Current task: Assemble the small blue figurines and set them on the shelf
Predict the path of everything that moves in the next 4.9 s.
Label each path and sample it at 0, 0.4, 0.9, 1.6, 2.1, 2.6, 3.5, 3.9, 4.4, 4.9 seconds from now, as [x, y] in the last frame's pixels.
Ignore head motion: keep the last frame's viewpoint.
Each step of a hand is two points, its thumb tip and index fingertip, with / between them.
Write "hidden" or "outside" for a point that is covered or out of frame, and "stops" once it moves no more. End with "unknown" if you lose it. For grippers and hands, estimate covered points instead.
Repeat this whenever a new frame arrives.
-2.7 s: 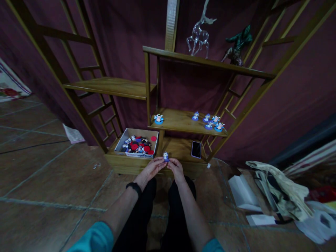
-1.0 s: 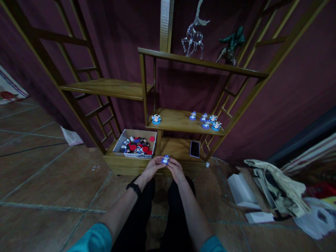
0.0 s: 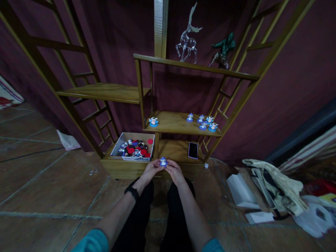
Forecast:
small blue figurine on purple base: [163, 162] [164, 162] [164, 162] [164, 163] [163, 163] [164, 162] [166, 160] [174, 153] [190, 124] [192, 120]
left hand: [165, 168]/[165, 161] [165, 168]/[165, 162] [165, 168]/[165, 161] [164, 168]/[164, 161] [163, 169]/[163, 160] [164, 167]/[164, 161] [167, 166]/[168, 161] [177, 160]/[176, 154] [193, 130]/[190, 125] [195, 126]/[191, 122]
right hand: [167, 166]/[168, 161] [167, 166]/[168, 161] [166, 166]/[166, 162] [165, 167]/[165, 162] [164, 167]/[166, 161] [165, 166]/[165, 161] [169, 165]/[169, 160] [180, 162]/[180, 158] [182, 160]/[180, 157] [183, 159]/[180, 157]

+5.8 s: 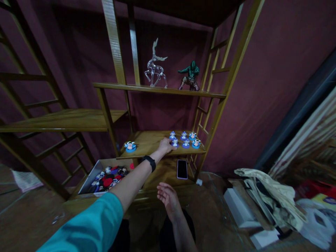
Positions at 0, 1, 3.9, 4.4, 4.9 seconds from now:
right hand: [164, 189]/[162, 185] [165, 189]/[163, 186] [139, 202]/[138, 203] stops

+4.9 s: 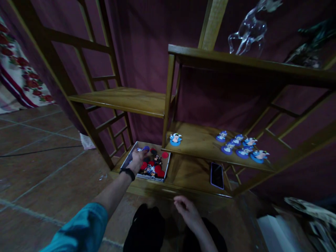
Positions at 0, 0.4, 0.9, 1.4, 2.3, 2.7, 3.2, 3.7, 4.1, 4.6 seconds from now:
small blue and white figurine: [140, 150] [169, 184] [177, 204] [169, 193] [177, 198] [183, 197] [186, 194] [189, 195] [186, 195] [186, 195]
round purple figurine base: [146, 149] [179, 187] [184, 211] [181, 203] [176, 207] [178, 202] [177, 196] [178, 196] [179, 198] [179, 199]
left hand: [151, 151]/[150, 151] [178, 191]/[174, 184] [184, 217]/[184, 206] [173, 194]/[172, 186] [179, 200]/[180, 190] [179, 199]/[180, 193] [177, 197]/[176, 194] stops
right hand: [177, 203]/[174, 201] [187, 196]/[184, 195] [188, 209]/[187, 203] [184, 201]/[183, 198] [179, 202]/[178, 198] [183, 199]/[183, 198] [186, 198]/[187, 195] [189, 198]/[190, 191] [185, 199]/[187, 191] [183, 199]/[186, 191]

